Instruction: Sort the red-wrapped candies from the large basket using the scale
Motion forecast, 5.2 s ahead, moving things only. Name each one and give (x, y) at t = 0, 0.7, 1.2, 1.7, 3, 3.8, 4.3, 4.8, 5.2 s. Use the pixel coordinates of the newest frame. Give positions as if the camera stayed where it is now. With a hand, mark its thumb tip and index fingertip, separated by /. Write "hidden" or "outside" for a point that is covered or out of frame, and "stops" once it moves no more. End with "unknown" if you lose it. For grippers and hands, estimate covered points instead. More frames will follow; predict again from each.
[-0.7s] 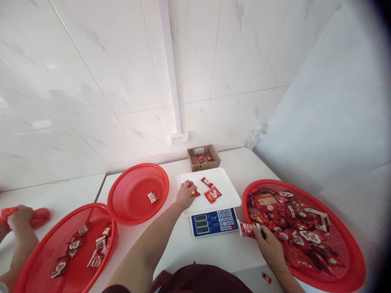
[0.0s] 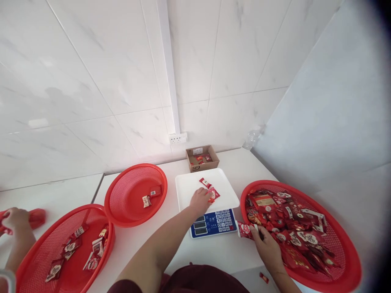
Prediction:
red packet with white heart: (214, 195) (214, 195) (213, 195) (175, 183) hidden (152, 204) stops
narrow red candy with white label: (205, 182) (205, 182) (205, 182) (205, 182) (150, 195) (140, 212) stops
pinkish red patterned candy packet: (245, 230) (245, 231) (245, 231) (245, 231) (244, 230) (206, 202) (194, 192) stops
left hand: (209, 202)/(212, 195) (165, 189)/(169, 189) (211, 202)/(217, 197) (170, 190)/(175, 184) (159, 198)/(157, 191) (204, 203)/(203, 205) (202, 219)/(201, 218) (198, 230)/(197, 227) (199, 230)/(198, 229)
right hand: (250, 226)/(252, 232) (250, 227)/(252, 232) (251, 227)/(252, 233) (250, 227)/(252, 232) (249, 226)/(251, 230) (244, 223)/(241, 225) (269, 228)/(276, 227) (272, 215)/(273, 218) (272, 215)/(273, 216)

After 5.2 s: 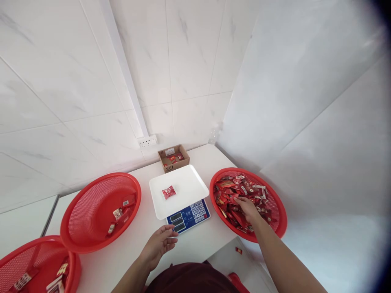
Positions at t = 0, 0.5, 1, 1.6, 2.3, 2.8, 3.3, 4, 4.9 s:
red pillow-shaped candy packet: (233, 198) (221, 193) (183, 187) stops
red candy packet with pale lettering: hidden hidden hidden hidden hidden (250, 204) (191, 223) (184, 195) (184, 195)
small orange-red candy: hidden hidden hidden hidden hidden hidden hidden (171, 228) (174, 197)
left hand: (174, 228)/(173, 227) (175, 228)/(174, 228) (166, 236)/(166, 233) (165, 233)/(165, 231) (174, 234)/(173, 233) (175, 233)/(175, 231) (186, 231)/(187, 225) (172, 227)/(168, 230) (170, 249)/(168, 247)
right hand: (233, 197)/(235, 198) (223, 192)/(223, 190) (181, 201)/(177, 190) (229, 200)/(227, 194) (237, 201)/(245, 204) (248, 201)/(250, 207) (186, 232)/(187, 229) (185, 217)/(184, 215) (231, 218)/(231, 215)

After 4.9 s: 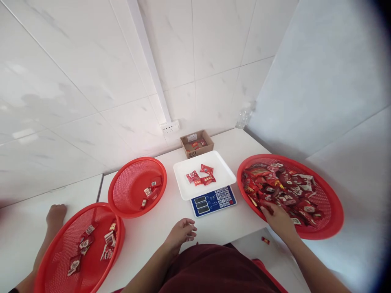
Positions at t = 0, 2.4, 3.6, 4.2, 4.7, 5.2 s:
dark red candy with round white label: hidden (268, 194) (199, 182) (202, 178) stops
left hand: (196, 225)/(194, 224) (203, 216)/(200, 217) (201, 180)/(196, 184) (198, 178)/(197, 181) (186, 210)/(186, 212) (191, 215)/(191, 216)
right hand: (262, 207)/(261, 203) (268, 189)/(263, 184) (258, 202)/(256, 202) stops

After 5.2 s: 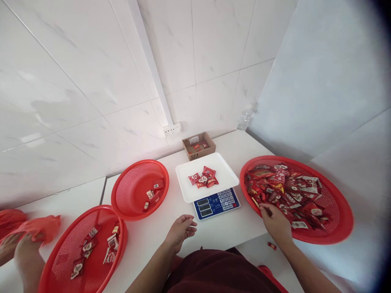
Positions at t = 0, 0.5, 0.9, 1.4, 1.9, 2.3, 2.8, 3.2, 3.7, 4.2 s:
left hand: (194, 218)/(193, 219) (196, 214)/(197, 212) (205, 195)/(205, 187) (204, 196)/(205, 187) (216, 196)/(214, 184) (217, 182)/(213, 171) (207, 185)/(201, 172) (190, 194)/(189, 189) (196, 229)/(195, 228) (186, 203)/(187, 205)

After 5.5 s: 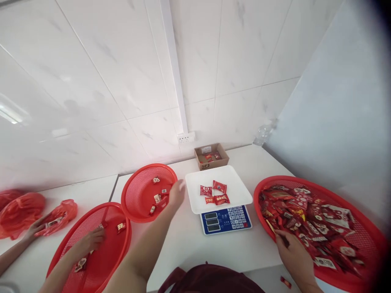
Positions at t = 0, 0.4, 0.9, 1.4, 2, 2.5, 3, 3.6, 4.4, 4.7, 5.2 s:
pinkish red patterned candy packet: (206, 190) (206, 188) (207, 191) (180, 180) (149, 187) stops
small orange-red candy: (209, 199) (209, 199) (209, 199) (209, 199) (209, 199) (200, 192) hidden hidden hidden hidden hidden

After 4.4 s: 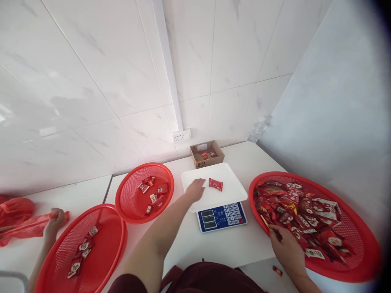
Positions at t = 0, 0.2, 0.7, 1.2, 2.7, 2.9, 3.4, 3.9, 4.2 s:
red packet with yellow characters: hidden hidden hidden hidden (248, 219) (246, 224) (217, 238) (221, 239) (229, 220)
left hand: (202, 187)/(205, 180) (216, 190)/(222, 185) unknown
right hand: (270, 230)/(268, 227) (271, 230)/(268, 227) (270, 231)/(268, 227) (279, 227)/(274, 220) (246, 219)/(245, 217) (244, 224)/(243, 221) (220, 246)/(209, 236) (224, 232)/(224, 240) (233, 215)/(233, 219)

